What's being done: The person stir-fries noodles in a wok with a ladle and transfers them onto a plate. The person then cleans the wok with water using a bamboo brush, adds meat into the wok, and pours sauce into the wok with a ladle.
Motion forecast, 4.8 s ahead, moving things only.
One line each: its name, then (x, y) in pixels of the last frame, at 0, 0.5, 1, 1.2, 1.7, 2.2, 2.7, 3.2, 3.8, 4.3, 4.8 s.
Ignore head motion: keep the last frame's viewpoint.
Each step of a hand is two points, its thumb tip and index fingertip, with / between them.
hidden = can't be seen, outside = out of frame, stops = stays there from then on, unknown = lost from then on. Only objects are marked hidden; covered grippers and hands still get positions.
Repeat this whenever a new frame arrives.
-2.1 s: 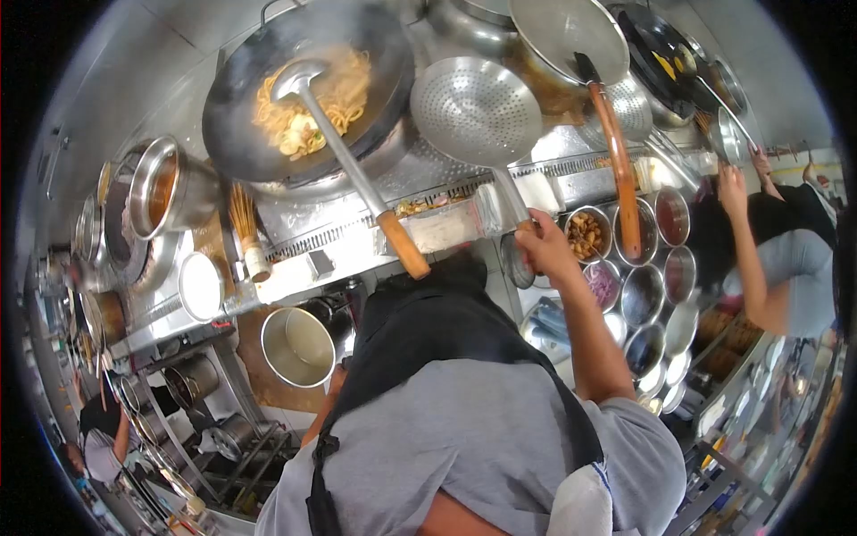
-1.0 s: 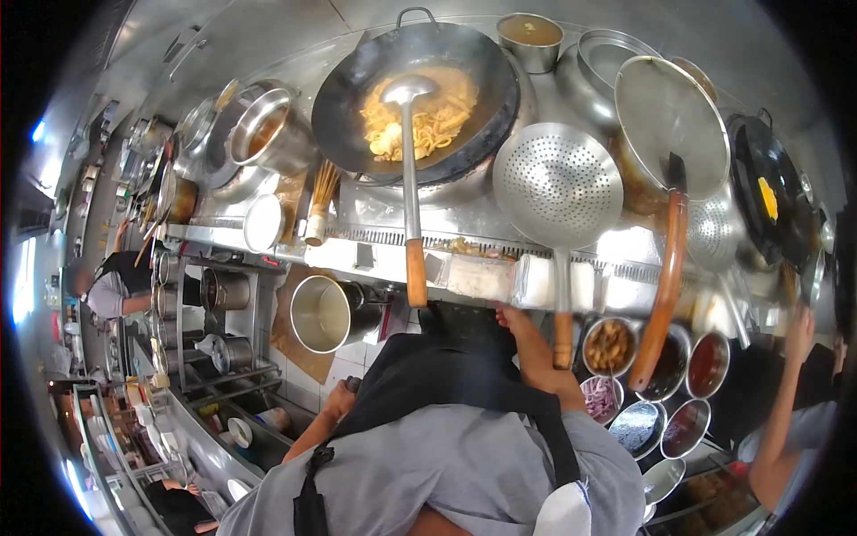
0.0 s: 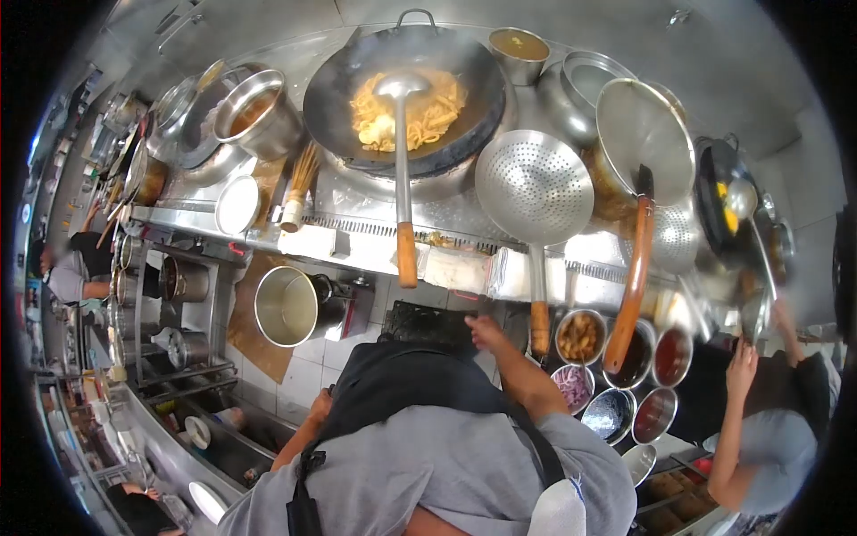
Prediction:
steel ladle with wooden handle: (403, 177) (403, 177) (403, 177) (403, 177) (403, 177) (403, 177) (403, 177) (400, 168) (420, 183) (429, 151) (408, 169)
dark folded cloth: (326, 375) (320, 372) (318, 370) (322, 377) (312, 371) (315, 381) (319, 391) (320, 218) (376, 176) (365, 178) (363, 177)
left hand: (342, 394)/(328, 391) (325, 382)/(316, 372) (322, 385)/(319, 370) (326, 384)/(325, 381) (325, 378)/(314, 372) (344, 416)/(329, 413) (323, 386)/(322, 383) (317, 206)/(329, 207) (369, 152)/(378, 156) (358, 156)/(363, 157) (357, 154)/(364, 157)
right hand: (463, 318)/(469, 322) (455, 379)/(461, 379) (423, 368)/(431, 370) (433, 373)/(441, 373) (470, 310)/(475, 311) (469, 295)/(468, 301) (466, 295)/(464, 301) (423, 241)/(418, 240) (421, 267)/(433, 250) (480, 252)/(481, 192) (428, 230)/(425, 189)

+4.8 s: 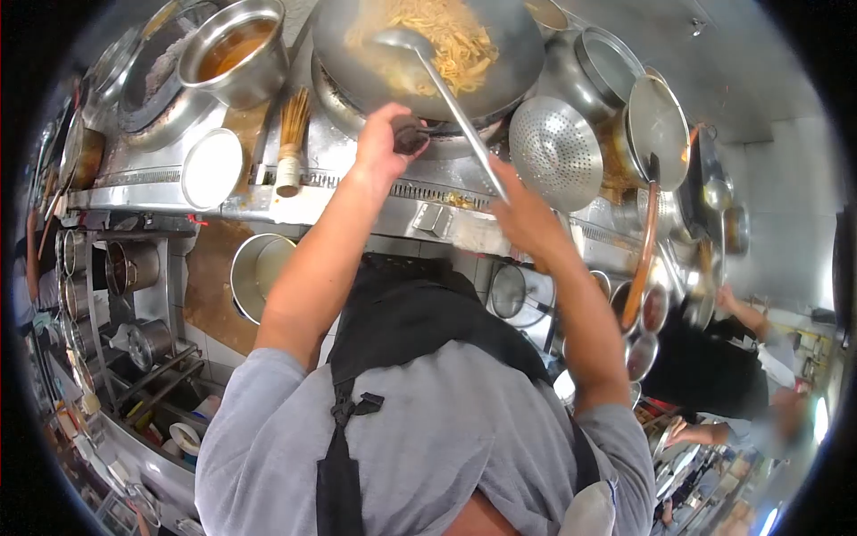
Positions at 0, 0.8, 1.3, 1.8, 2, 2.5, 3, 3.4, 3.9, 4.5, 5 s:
black wok: (428, 43) (421, 67) (421, 67) (426, 62) (423, 70) (426, 44) (430, 43) (428, 46) (433, 53) (430, 44) (430, 40)
steel ladle with wooden handle: (469, 131) (553, 142) (498, 149) (493, 134) (495, 141) (554, 117) (465, 134) (502, 186) (491, 179) (471, 153) (447, 71)
dark folded cloth: (408, 134) (404, 179) (390, 202) (398, 189) (401, 197) (408, 134) (407, 135) (421, 142) (414, 146) (406, 140) (410, 133)
yellow noodles: (431, 46) (412, 88) (440, 27) (441, 34) (443, 26) (432, 51) stops
left hand: (405, 106)/(410, 109) (398, 149)/(404, 153) (385, 182)/(385, 179) (395, 168)/(399, 163) (395, 169)/(399, 165) (405, 108)/(409, 110) (405, 111)/(410, 113) (416, 119)/(419, 119) (409, 117)/(415, 121) (403, 110)/(407, 115) (405, 105)/(409, 109)
right hand: (500, 204)/(494, 158) (549, 243)/(566, 197) (535, 255)/(537, 206) (529, 237)/(534, 189) (519, 274)/(530, 220) (548, 167)/(563, 136) (513, 220)/(512, 175) (547, 299)/(544, 255) (543, 287)/(539, 237) (492, 245)/(503, 207) (448, 105)/(457, 79)

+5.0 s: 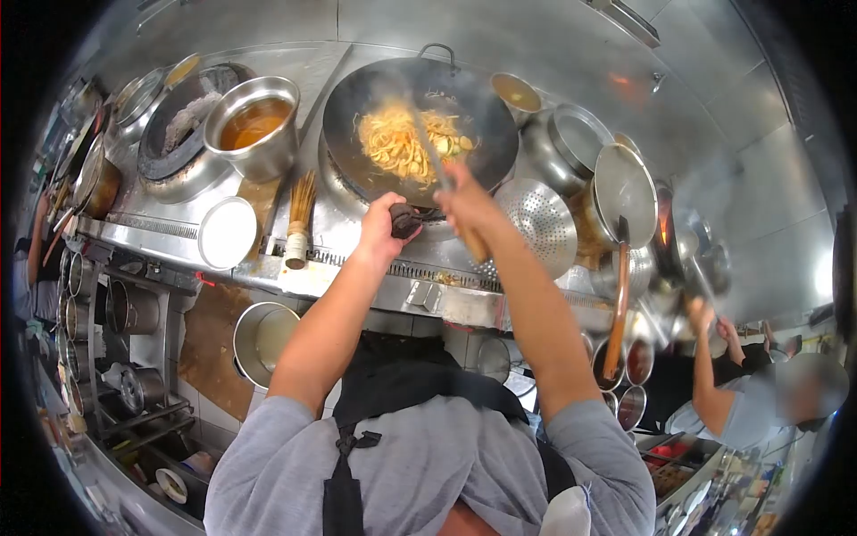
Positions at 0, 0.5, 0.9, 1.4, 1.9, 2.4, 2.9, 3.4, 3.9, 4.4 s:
black wok: (420, 134) (413, 144) (415, 170) (415, 161) (419, 135) stops
steel ladle with wooden handle: (435, 163) (461, 261) (484, 245) (480, 227) (466, 235) (460, 241) (500, 250) (539, 309) (527, 329) (527, 329)
dark folded cloth: (404, 220) (408, 229) (395, 296) (401, 275) (407, 220) (384, 285) (354, 414) (331, 465) (253, 504) (243, 533)
yellow noodles: (408, 141) (408, 141) (448, 137) (429, 129) (415, 145) stops
left hand: (400, 195)/(404, 199) (404, 203)/(408, 206) (393, 272)/(396, 269) (396, 252)/(401, 252) (404, 195)/(407, 199) (386, 273)/(396, 272) (360, 411)/(362, 405) (345, 471)/(331, 462) (266, 509)/(240, 502) outside/(226, 531)
right hand: (437, 195)/(443, 172) (514, 355)/(505, 314) (522, 337)/(524, 293) (503, 321)/(507, 280) (472, 316)/(484, 284) (485, 325)/(483, 287) (509, 318)/(509, 284) (522, 360)/(541, 336) (476, 402)/(475, 409) (426, 415)/(428, 409)

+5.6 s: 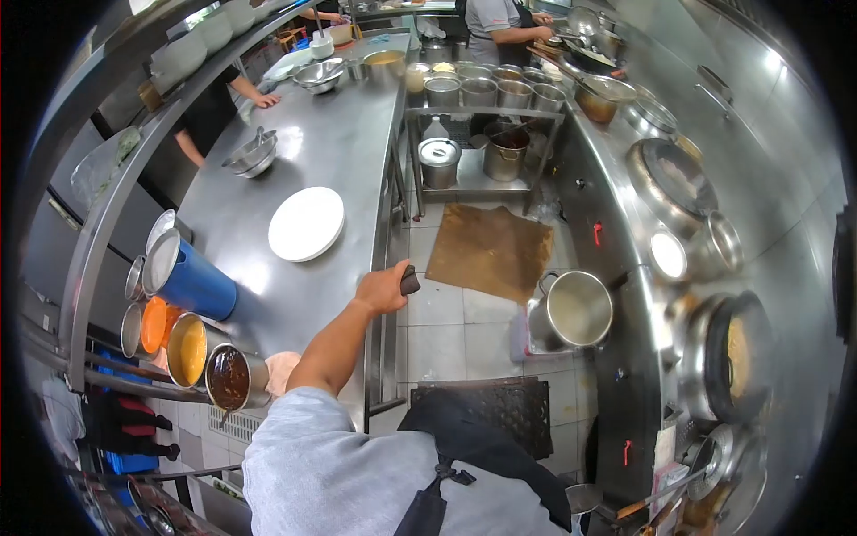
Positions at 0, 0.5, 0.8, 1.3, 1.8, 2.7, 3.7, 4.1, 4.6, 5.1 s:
right hand: (523, 459)/(525, 459) (526, 469)/(528, 468) (521, 474)/(523, 473) stops

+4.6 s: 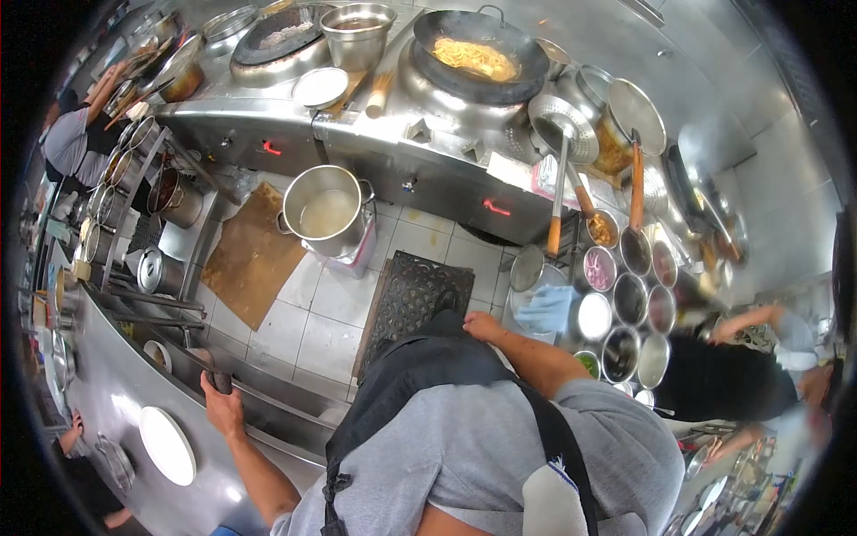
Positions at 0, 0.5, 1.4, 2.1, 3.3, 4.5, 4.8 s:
dark folded cloth: (220, 382) (219, 381) (219, 382) (219, 382) (221, 383) (225, 381) (273, 363)
left hand: (231, 389)/(203, 371) (231, 390)/(202, 371) (230, 389)/(201, 371) (230, 390)/(202, 371) (230, 390)/(203, 371) (235, 391)/(206, 371) (281, 354)/(270, 356)
right hand: (462, 327)/(465, 324) (462, 327)/(465, 323) (462, 328)/(465, 324) (463, 328)/(466, 326) (463, 328)/(466, 323) (468, 322)/(470, 319) (503, 277)/(496, 287)

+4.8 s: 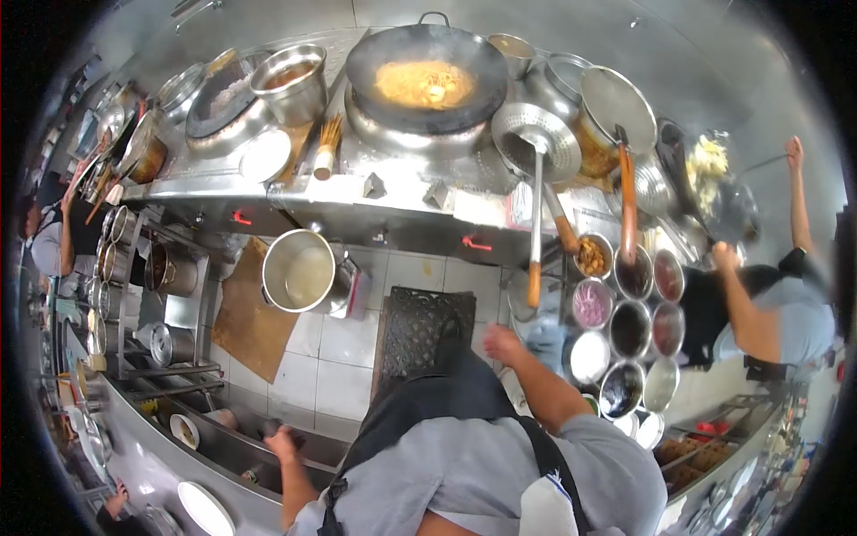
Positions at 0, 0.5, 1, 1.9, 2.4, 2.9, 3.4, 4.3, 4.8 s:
steel ladle with wooden handle: (537, 214) (535, 167) (481, 124) (457, 133) (438, 101) (465, 107) (472, 134) (462, 109) (470, 113)
dark folded cloth: (281, 433) (353, 282) (387, 124) (407, 123) (409, 124) (402, 137) (407, 121) (391, 135) (406, 116)
yellow noodles: (424, 84) (424, 84) (424, 84) (424, 84) (424, 84) (433, 79) (419, 64) (434, 46) (438, 64)
left hand: (287, 425)/(278, 426) (352, 272)/(361, 271) (382, 104)/(389, 112) (402, 105)/(404, 109) (403, 106)/(408, 109) (400, 121)/(403, 123) (404, 103)/(407, 106) (391, 114)/(397, 116) (405, 96)/(406, 101)
right hand: (490, 322)/(485, 331) (529, 219)/(520, 200) (468, 171)/(472, 160) (462, 191)/(473, 169) (426, 92)/(434, 85) (492, 139)/(487, 116) (506, 166)/(496, 135) (501, 138)/(494, 109) (504, 141)/(493, 108)

